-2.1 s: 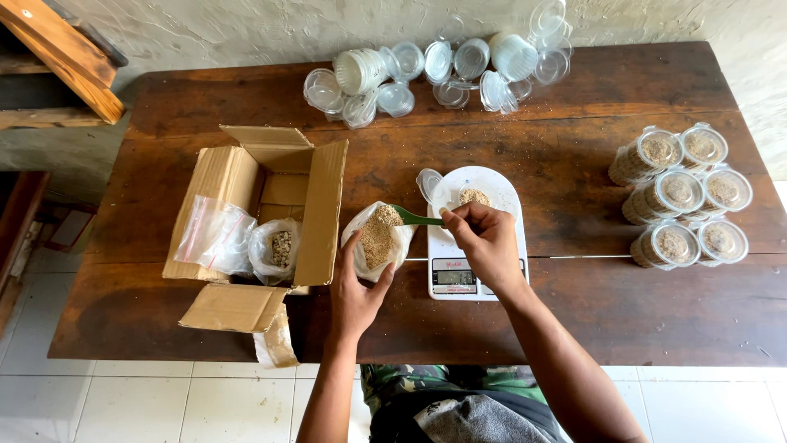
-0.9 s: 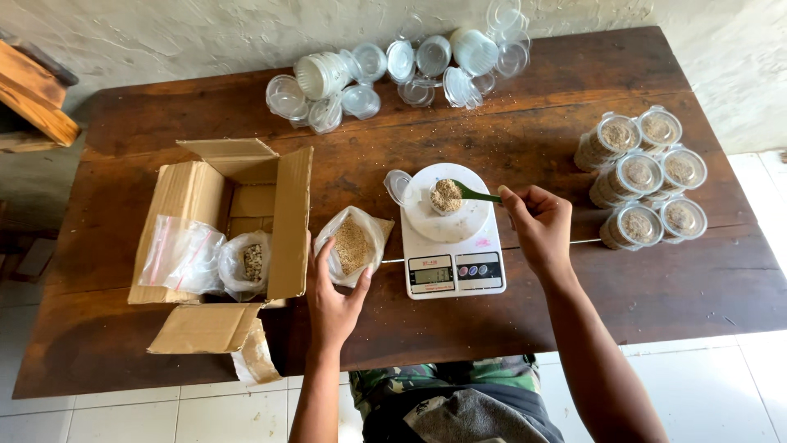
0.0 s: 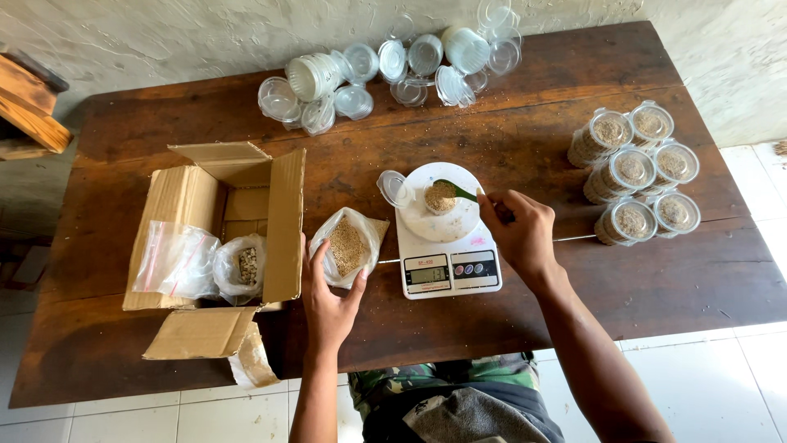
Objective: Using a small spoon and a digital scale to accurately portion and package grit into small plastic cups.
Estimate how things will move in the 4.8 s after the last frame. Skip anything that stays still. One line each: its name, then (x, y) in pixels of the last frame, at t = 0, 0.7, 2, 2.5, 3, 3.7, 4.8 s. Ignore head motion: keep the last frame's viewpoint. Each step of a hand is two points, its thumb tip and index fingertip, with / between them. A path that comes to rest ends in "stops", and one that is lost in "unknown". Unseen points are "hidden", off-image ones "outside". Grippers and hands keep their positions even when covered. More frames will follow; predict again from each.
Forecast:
small green spoon: (464, 193) (466, 190) (462, 194) (405, 222) (356, 250) (362, 256) (368, 245)
right hand: (481, 197)/(486, 204) (480, 207)/(483, 209) (478, 214)/(481, 213) (433, 226)/(437, 226) (367, 257)/(374, 260) (372, 253)/(380, 266) (385, 239)/(392, 255)

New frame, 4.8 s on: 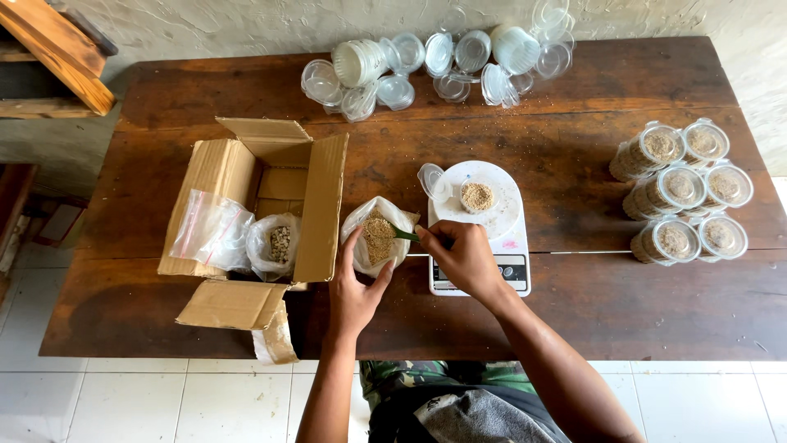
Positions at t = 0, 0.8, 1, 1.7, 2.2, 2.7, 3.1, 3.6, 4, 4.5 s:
small green spoon: (405, 235) (413, 224) (416, 220) (491, 198) (506, 196) (506, 196) (507, 192) (514, 187) (509, 195) (513, 187)
right hand: (422, 231)/(427, 248) (435, 222)/(437, 240) (438, 218)/(441, 236) (520, 199)/(519, 219) (531, 197)/(535, 215) (530, 197)/(533, 205) (533, 195)/(536, 200) (533, 197)/(538, 204) (528, 205)/(533, 210) (538, 201)/(543, 207)

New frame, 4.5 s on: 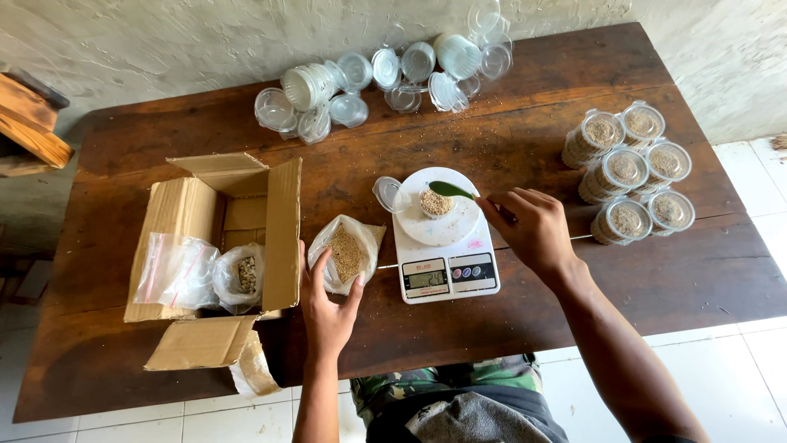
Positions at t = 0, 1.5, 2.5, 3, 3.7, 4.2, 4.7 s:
small green spoon: (459, 191) (350, 262) (361, 244) (363, 243) (373, 237) (443, 197) (459, 199)
left hand: (361, 277)/(330, 250) (353, 281)/(309, 246) (354, 281)/(310, 244) (352, 277)/(311, 247) (351, 277)/(312, 246) (352, 275)/(316, 247) (356, 275)/(323, 245)
right hand: (484, 202)/(490, 206) (366, 261)/(371, 264) (378, 240)/(385, 246) (380, 239)/(386, 243) (395, 229)/(401, 238) (472, 188)/(480, 207) (483, 194)/(492, 210)

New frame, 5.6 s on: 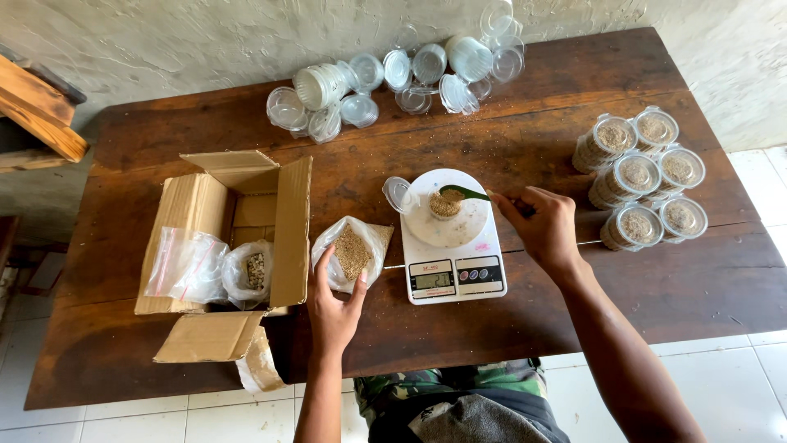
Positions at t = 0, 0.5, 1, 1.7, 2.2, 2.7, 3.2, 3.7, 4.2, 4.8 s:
small green spoon: (472, 193) (470, 193) (465, 199) (469, 193) (417, 226) (366, 248) (359, 260) (364, 266) (371, 255) (376, 243)
right hand: (496, 195)/(502, 199) (490, 202)/(495, 206) (488, 208)/(492, 211) (496, 205)/(500, 209) (447, 234)/(451, 239) (382, 256)/(388, 260) (379, 265)/(386, 264) (378, 257)/(385, 265) (387, 250)/(392, 256) (398, 237)/(402, 245)

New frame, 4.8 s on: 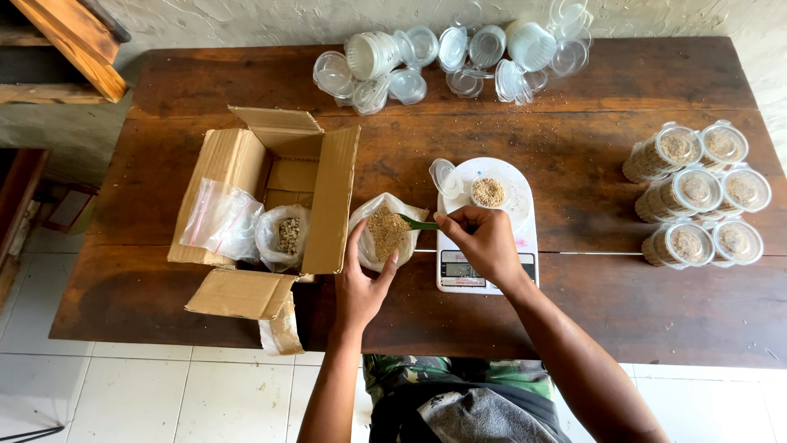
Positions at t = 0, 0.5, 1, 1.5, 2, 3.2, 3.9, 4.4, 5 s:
small green spoon: (417, 224) (414, 224) (411, 223) (417, 220) (496, 193) (518, 194) (520, 187) (522, 183) (511, 188)
right hand: (441, 221)/(444, 230) (432, 221)/(437, 230) (433, 220)/(436, 229) (439, 214)/(445, 226) (527, 192)/(531, 210) (544, 198)/(547, 203) (549, 197)/(550, 197) (546, 198)/(550, 200) (537, 204)/(543, 209)

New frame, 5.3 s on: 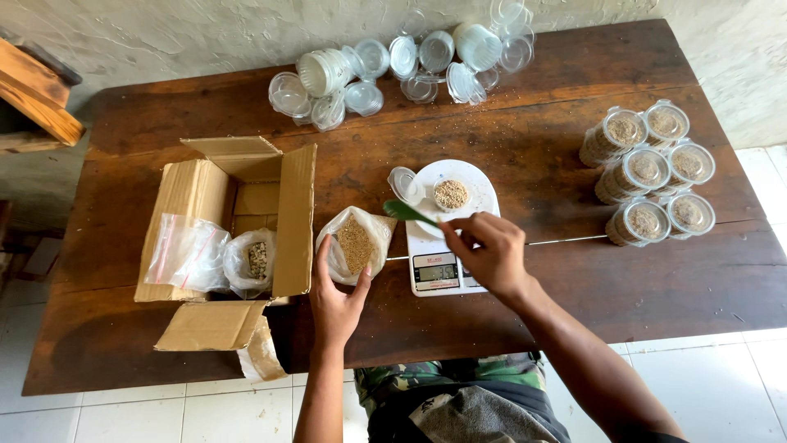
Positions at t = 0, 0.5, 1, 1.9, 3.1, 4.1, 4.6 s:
small green spoon: (414, 215) (365, 237) (360, 253) (373, 247) (414, 212) (476, 192) (478, 187)
right hand: (446, 225)/(450, 228) (379, 245)/(386, 249) (376, 254)/(383, 255) (392, 241)/(398, 246) (442, 204)/(446, 214) (506, 189)/(511, 196) (506, 189)/(513, 192)

